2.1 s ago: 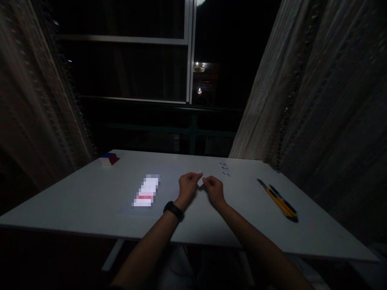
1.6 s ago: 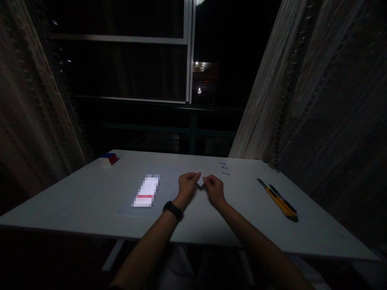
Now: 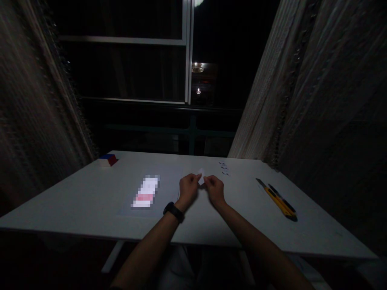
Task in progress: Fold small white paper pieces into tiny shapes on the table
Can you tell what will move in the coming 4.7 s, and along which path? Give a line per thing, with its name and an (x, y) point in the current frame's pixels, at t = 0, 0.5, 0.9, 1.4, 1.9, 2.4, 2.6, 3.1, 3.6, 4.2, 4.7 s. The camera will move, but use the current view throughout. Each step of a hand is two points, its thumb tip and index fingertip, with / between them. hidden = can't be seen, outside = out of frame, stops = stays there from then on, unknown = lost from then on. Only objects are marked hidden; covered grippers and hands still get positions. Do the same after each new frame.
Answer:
left hand: (200, 174)/(200, 183) (200, 175)/(200, 184) (200, 172)/(201, 181) (199, 172)/(201, 180) (202, 175)/(200, 179) (199, 176)/(196, 182) (199, 177)/(197, 181) (200, 178)/(198, 182) (202, 176)/(198, 173) (202, 180)/(199, 176) (204, 180)/(203, 178)
right hand: (205, 177)/(204, 183) (205, 177)/(204, 183) (206, 176)/(205, 182) (206, 176)/(205, 181) (202, 178)/(203, 183) (201, 186)/(200, 180) (201, 188)/(200, 181) (201, 186)/(200, 181) (203, 183)/(202, 179) stops

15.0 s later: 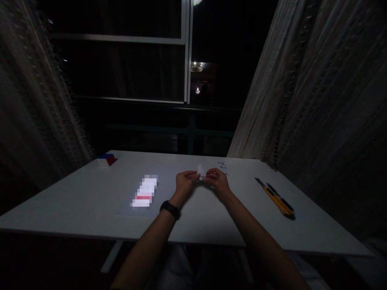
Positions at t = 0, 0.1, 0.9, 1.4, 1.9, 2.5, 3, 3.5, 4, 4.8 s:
left hand: (201, 176)/(198, 173) (202, 176)/(198, 174) (200, 175)/(200, 173) (202, 176)/(200, 173) (201, 174)/(201, 182) (204, 179)/(200, 176) (201, 176)/(201, 175) (200, 175)/(200, 175) (202, 175)/(200, 180) (199, 174)/(196, 180)

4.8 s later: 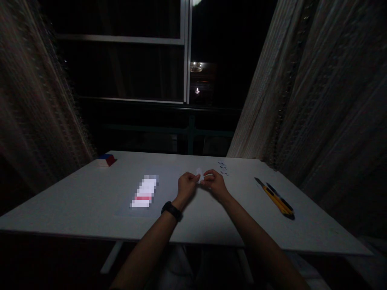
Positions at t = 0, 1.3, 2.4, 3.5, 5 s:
right hand: (200, 183)/(205, 176) (200, 182)/(208, 178) (202, 181)/(209, 177) (203, 177)/(208, 175) (206, 173)/(205, 185)

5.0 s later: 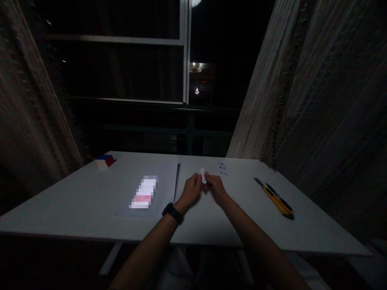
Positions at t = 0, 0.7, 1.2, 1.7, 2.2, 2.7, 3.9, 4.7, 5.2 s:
left hand: (202, 176)/(202, 184) (204, 174)/(203, 184) (203, 174)/(204, 183) (203, 177)/(201, 185) (204, 178)/(203, 185) (205, 178)/(204, 185) (199, 173)/(199, 181) (197, 173)/(198, 177) (197, 175)/(198, 175)
right hand: (205, 173)/(204, 185) (203, 174)/(204, 185) (203, 173)/(203, 183) (205, 171)/(204, 182) (203, 175)/(204, 175) (204, 174)/(204, 177) (206, 172)/(203, 181) (203, 179)/(201, 178) (200, 184)/(199, 182)

